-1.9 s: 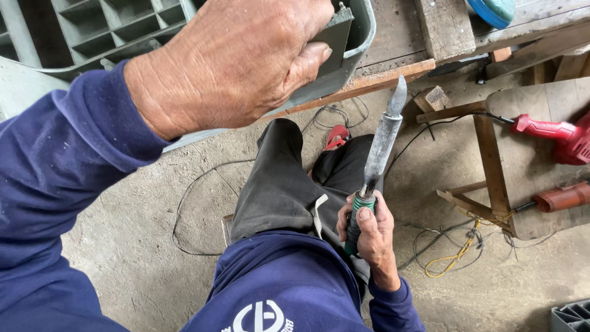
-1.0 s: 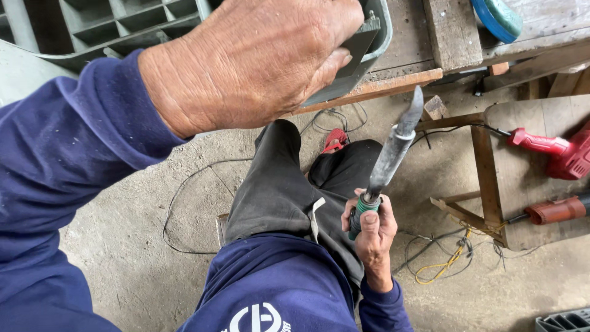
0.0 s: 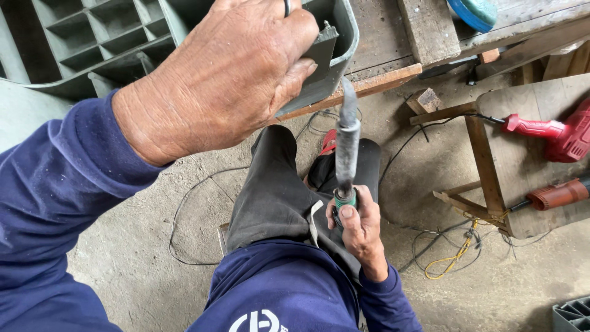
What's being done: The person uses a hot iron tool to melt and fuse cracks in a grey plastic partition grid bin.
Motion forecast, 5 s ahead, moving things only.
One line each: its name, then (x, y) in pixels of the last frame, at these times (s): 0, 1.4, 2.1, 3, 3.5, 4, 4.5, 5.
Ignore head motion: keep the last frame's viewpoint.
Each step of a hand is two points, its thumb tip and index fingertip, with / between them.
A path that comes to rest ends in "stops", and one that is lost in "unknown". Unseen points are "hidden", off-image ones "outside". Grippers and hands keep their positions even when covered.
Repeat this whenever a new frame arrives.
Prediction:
green-handled soldering iron: (346, 166) (346, 163) (340, 159) (338, 159) (346, 164) (339, 158) (335, 149) (334, 149)
left hand: (314, 75)/(297, 51) (310, 80)/(296, 49) (300, 82)/(290, 55) (310, 85)/(292, 56) (312, 84)/(294, 56) (312, 88)/(297, 58) stops
right hand: (345, 206)/(338, 194) (346, 199)/(342, 194) (337, 195)/(334, 191) (338, 193)/(335, 188) (345, 199)/(335, 194) (338, 189)/(336, 191) (332, 179)/(329, 176) (332, 178)/(329, 173)

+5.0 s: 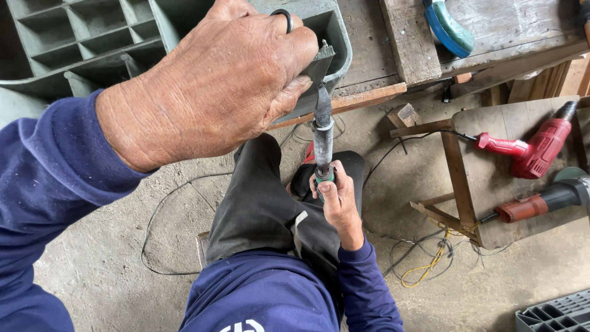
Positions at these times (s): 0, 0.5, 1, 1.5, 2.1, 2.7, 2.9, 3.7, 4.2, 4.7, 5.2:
right hand: (322, 180)/(318, 176) (322, 180)/(317, 173) (322, 179)/(319, 176) (326, 190)/(324, 189) (325, 186)/(323, 183) (322, 179)/(320, 177) (322, 179)/(320, 176) (321, 177)/(320, 176) (327, 183)/(323, 182) (324, 185)/(321, 186) (310, 190)/(305, 181)

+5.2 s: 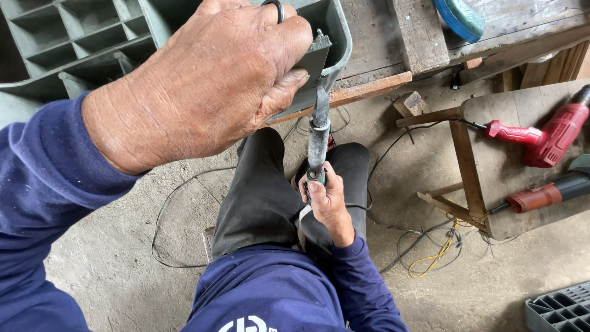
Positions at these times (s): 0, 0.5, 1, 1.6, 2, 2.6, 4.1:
green-handled soldering iron: (317, 151) (314, 153) (314, 153) (366, 179) (352, 171) stops
left hand: (302, 86)/(288, 54) (304, 87)/(286, 56) (304, 90)/(291, 59) (296, 88)/(283, 59) (297, 88)/(284, 63) (292, 95)/(278, 64) (294, 87)/(278, 61)
right hand: (313, 183)/(307, 174) (307, 184)/(302, 175) (307, 183)/(303, 178) (366, 219)/(362, 219) (359, 215)/(356, 217) (361, 216)/(355, 218) (351, 212)/(351, 211)

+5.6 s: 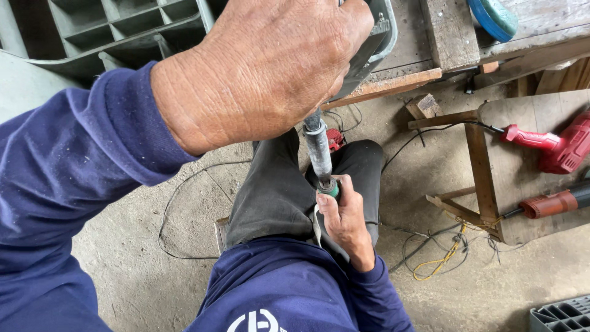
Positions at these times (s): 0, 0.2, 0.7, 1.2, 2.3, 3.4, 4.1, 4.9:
flat grey plastic patch: (360, 57) (360, 57) (361, 58) (356, 57) (358, 58) (352, 59) stops
left hand: (334, 60)/(334, 39) (335, 57)/(334, 37) (336, 60)/(333, 39) (327, 61)/(328, 41) (331, 54)/(329, 39) (323, 54)/(322, 37) stops
right hand: (321, 192)/(324, 187) (316, 190)/(319, 188) (315, 189)/(318, 188) (317, 190)/(320, 187) (321, 191)/(325, 188) (323, 179)/(329, 175) stops

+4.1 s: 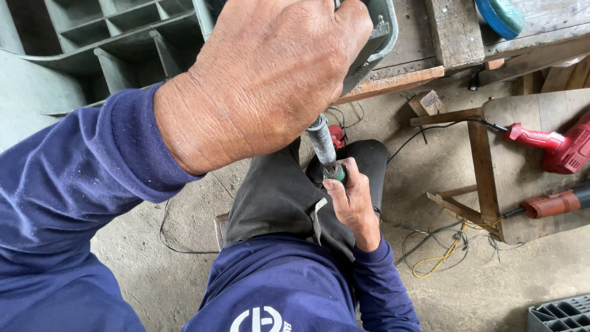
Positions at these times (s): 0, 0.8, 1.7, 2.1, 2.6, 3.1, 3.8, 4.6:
green-handled soldering iron: (324, 148) (324, 146) (325, 151) (322, 148) (321, 147) (321, 146) (321, 145) (354, 162)
flat grey plastic patch: (362, 56) (365, 56) (365, 53) (364, 54) (363, 55) (362, 56) (362, 56) (329, 63)
left hand: (328, 51)/(330, 36) (331, 49)/(333, 33) (335, 54)/(335, 32) (332, 52)/(333, 32) (333, 52)/(330, 33) (332, 50)/(333, 30) (328, 52)/(330, 36) (311, 84)/(272, 15)
right hand: (325, 176)/(333, 173) (325, 176)/(331, 173) (326, 182)/(331, 180) (324, 177)/(330, 175) (324, 178)/(329, 175) (322, 176)/(329, 175) (322, 175)/(329, 172) (354, 198)/(363, 188)

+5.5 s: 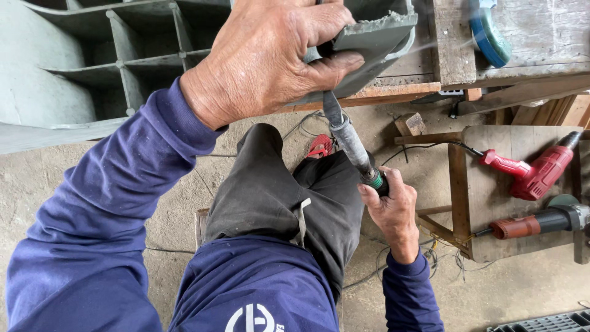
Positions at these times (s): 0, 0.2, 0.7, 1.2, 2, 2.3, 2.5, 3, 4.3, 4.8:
green-handled soldering iron: (355, 149) (353, 147) (356, 146) (357, 144) (368, 139) (371, 146) (371, 146) (372, 143) (384, 143) (386, 143)
flat grey plastic patch: (364, 51) (363, 49) (364, 49) (366, 51) (367, 55) (365, 50) (363, 50) (367, 54) (377, 59) (376, 60)
left hand: (350, 64)/(344, 37) (344, 62)/(335, 45) (349, 66)/(340, 42) (344, 71)/(335, 48) (343, 72)/(335, 47) (343, 68)/(334, 45) (341, 68)/(331, 47) (346, 72)/(337, 46) (358, 79)/(344, 48) (360, 80)/(344, 50)
right hand: (358, 183)/(376, 171) (360, 181)/(378, 167) (362, 180)/(380, 166) (362, 174)/(381, 164) (376, 168)/(400, 157) (380, 173)/(400, 161) (380, 174)/(402, 163) (383, 171)/(406, 162) (399, 173)/(426, 166) (402, 172)/(428, 165)

